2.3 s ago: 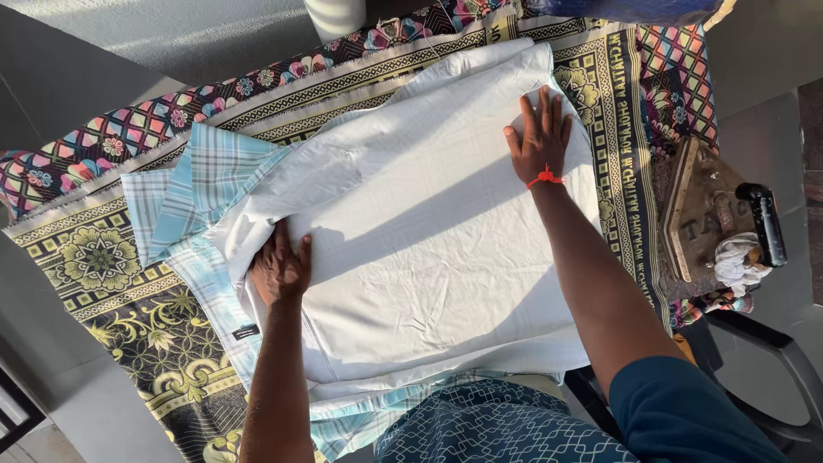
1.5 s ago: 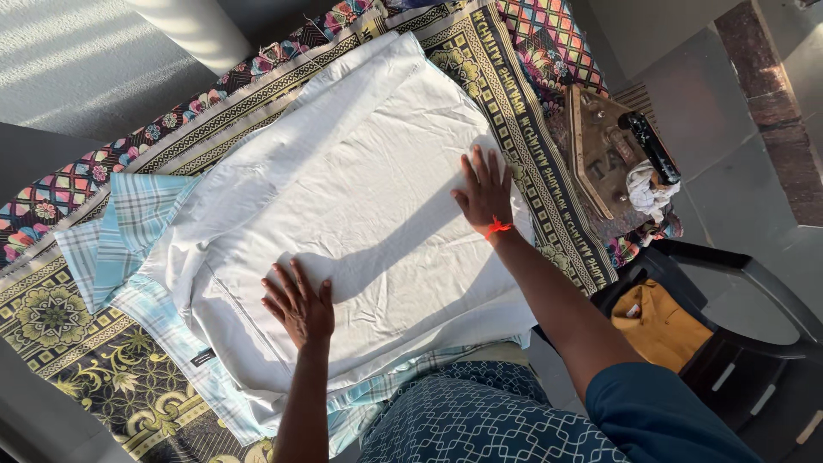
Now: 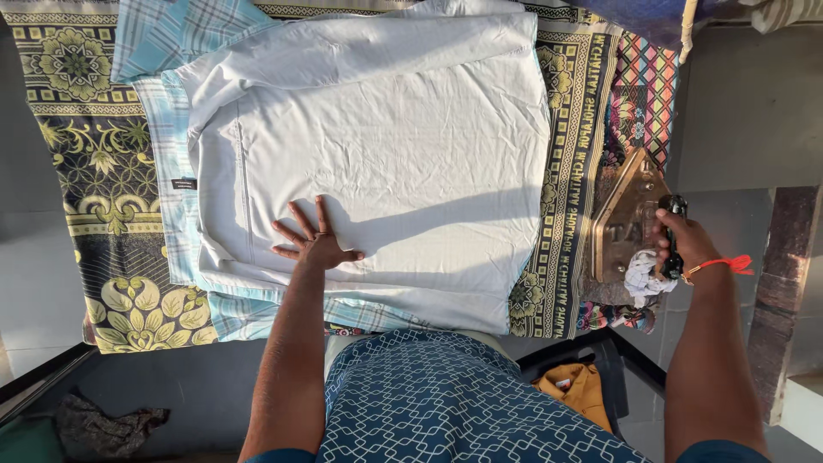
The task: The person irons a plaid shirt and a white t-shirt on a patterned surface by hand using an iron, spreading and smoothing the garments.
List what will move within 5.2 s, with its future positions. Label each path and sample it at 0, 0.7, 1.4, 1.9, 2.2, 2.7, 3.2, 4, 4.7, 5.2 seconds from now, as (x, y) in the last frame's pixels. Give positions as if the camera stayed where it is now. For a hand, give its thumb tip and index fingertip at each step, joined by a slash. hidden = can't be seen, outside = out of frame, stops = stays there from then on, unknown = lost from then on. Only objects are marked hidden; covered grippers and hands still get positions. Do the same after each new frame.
brass iron with black handle: (637, 225) (449, 223) (479, 229) (479, 234) (491, 236) (494, 234) (496, 230) (498, 194) (502, 173) (503, 165)
blue plaid shirt with white inside: (354, 174) (354, 174) (354, 174) (354, 174) (343, 129) (347, 121) (348, 116) (338, 110) (337, 103) (334, 109)
left hand: (365, 257)/(316, 195) (353, 250)/(300, 190) (344, 245)/(290, 186) (496, 152)/(500, 144) (509, 185)/(505, 184) (505, 190)/(503, 193) (500, 167)/(499, 169) (500, 78)/(499, 78) (509, 131)/(509, 109) (496, 108)/(500, 107)
right hand: (655, 212)/(654, 227) (426, 218)/(442, 227) (461, 227)/(470, 235) (461, 229)/(473, 223) (466, 229)/(473, 222) (469, 226)/(473, 225) (473, 222)/(480, 222) (482, 192)/(490, 195) (490, 165)/(499, 170) (492, 161)/(500, 168)

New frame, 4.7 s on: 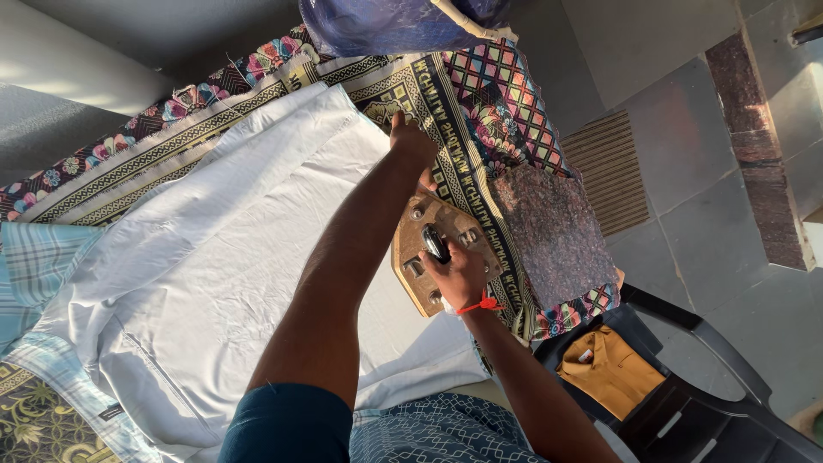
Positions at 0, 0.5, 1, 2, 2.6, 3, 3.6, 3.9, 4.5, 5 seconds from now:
brass iron with black handle: (440, 251) (437, 241) (437, 233) (389, 145) (416, 237) (409, 311) (393, 241) (394, 241) (403, 282) (403, 282)
blue plaid shirt with white inside: (244, 277) (246, 280) (246, 271) (275, 305) stops
left hand: (429, 186)/(418, 161) (405, 169)/(408, 166) (391, 129)/(387, 127) (343, 323)/(315, 299) (347, 336)/(319, 310) (341, 334)/(317, 309) (301, 348)/(260, 330) (307, 341)/(263, 321) (310, 341)/(265, 321) (315, 343)/(271, 323)
right hand: (423, 253)/(435, 249) (424, 247)/(435, 245) (423, 237)/(432, 236) (375, 122)/(388, 126) (414, 239)/(430, 220) (397, 328)/(412, 318) (384, 250)/(396, 234) (378, 252)/(395, 235) (450, 222)/(474, 186) (426, 201)/(428, 167)

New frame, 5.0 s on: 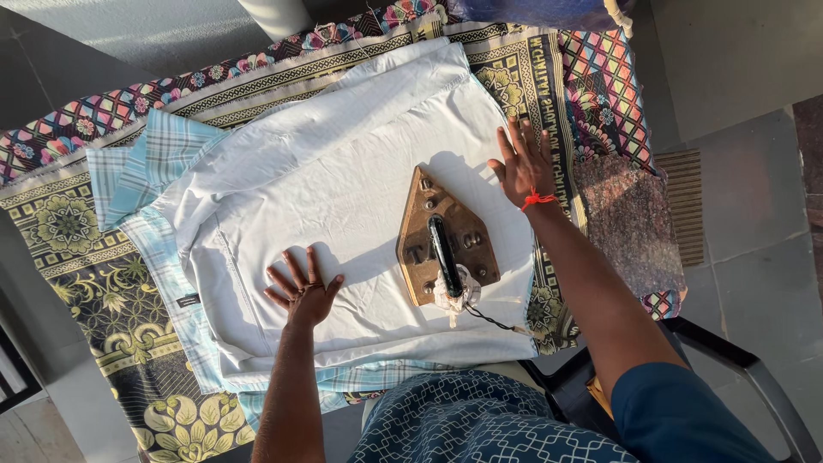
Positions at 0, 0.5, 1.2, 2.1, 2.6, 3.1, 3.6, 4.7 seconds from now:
brass iron with black handle: (442, 242) (442, 242) (411, 161) (432, 252) (436, 249) (391, 298) (302, 336) (342, 311)
blue plaid shirt with white inside: (341, 221) (341, 221) (341, 221) (328, 236) (327, 239) (329, 241) (330, 243) (307, 257)
left hand: (344, 278)/(309, 249) (342, 278)/(309, 250) (336, 274)/(305, 244) (249, 372)/(253, 377) (247, 379)/(253, 381) (253, 379)/(257, 382) (257, 377)/(259, 376) (247, 303)/(210, 287)
right hand: (486, 163)/(497, 132) (443, 120)/(451, 98) (403, 163)/(419, 158) (428, 271)/(439, 260) (436, 268)/(444, 255) (398, 320)/(396, 306) (305, 361)/(296, 347) (341, 337)/(343, 323)

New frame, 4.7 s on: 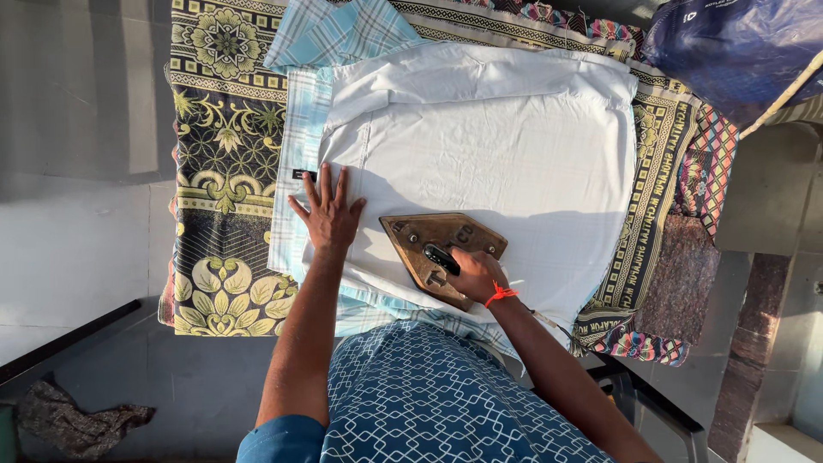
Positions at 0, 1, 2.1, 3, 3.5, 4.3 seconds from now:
brass iron with black handle: (444, 253) (453, 212) (498, 122) (575, 153) (465, 158) (404, 226)
left hand: (365, 203)/(342, 169) (373, 239)/(368, 212) (409, 127)/(399, 94) (393, 124)/(396, 100) (355, 142)/(361, 126) (278, 246)/(269, 246)
right hand: (450, 274)/(457, 262) (452, 220)/(462, 214) (508, 129)/(516, 119) (590, 167)/(596, 158) (476, 163)/(479, 158) (392, 233)/(406, 234)

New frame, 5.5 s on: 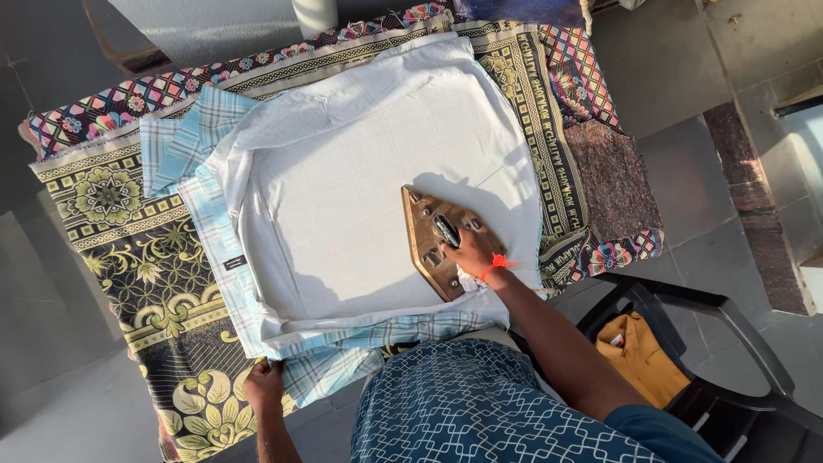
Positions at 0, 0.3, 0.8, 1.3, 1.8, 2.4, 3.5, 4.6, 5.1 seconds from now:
brass iron with black handle: (447, 239) (472, 201) (470, 109) (487, 210) (501, 204) (478, 108) (418, 248) (403, 187) (402, 190)
left hand: (282, 355)/(278, 357) (279, 353)/(275, 356) (278, 355)/(273, 356) (280, 346)/(270, 348) (272, 352)/(258, 354) (364, 364)/(335, 361) (339, 298)/(332, 288) (366, 269)/(320, 242) (377, 277)/(319, 245)
right hand: (442, 247)/(455, 243) (472, 198)/(483, 197) (480, 102)/(482, 92) (490, 211)/(496, 204) (506, 200)/(514, 197) (486, 100)/(489, 95) (425, 255)/(427, 247) (396, 188)/(407, 178) outside

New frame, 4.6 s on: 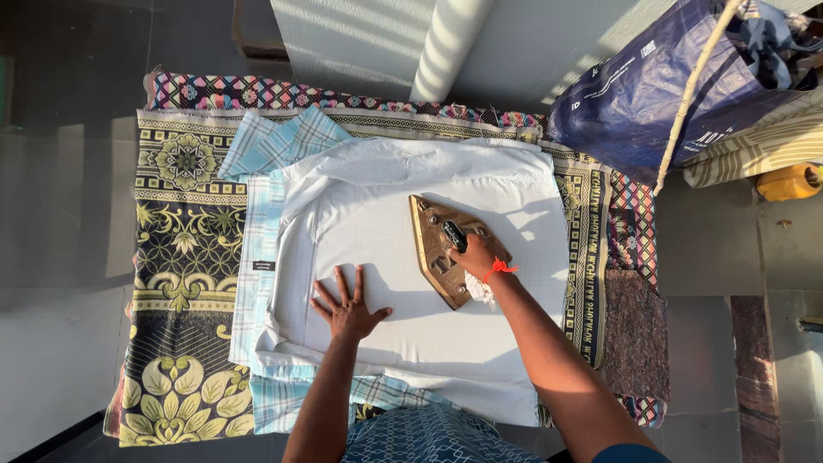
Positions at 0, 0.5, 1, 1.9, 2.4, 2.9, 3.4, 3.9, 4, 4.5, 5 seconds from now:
brass iron with black handle: (455, 248) (454, 251) (454, 251) (426, 275) (408, 201) (477, 220) (538, 254) (513, 334) (516, 335) (596, 377) (657, 366)
left hand: (391, 313)/(360, 268) (398, 324)/(356, 269) (390, 320)/(350, 262) (352, 237)/(332, 208) (349, 248)/(337, 221) (351, 251)/(333, 225) (354, 254)/(334, 227) (372, 358)/(362, 333) (370, 376)/(360, 352) (340, 416)/(326, 402) (328, 445)/(308, 430)
right hand: (453, 249)/(466, 244) outside unknown

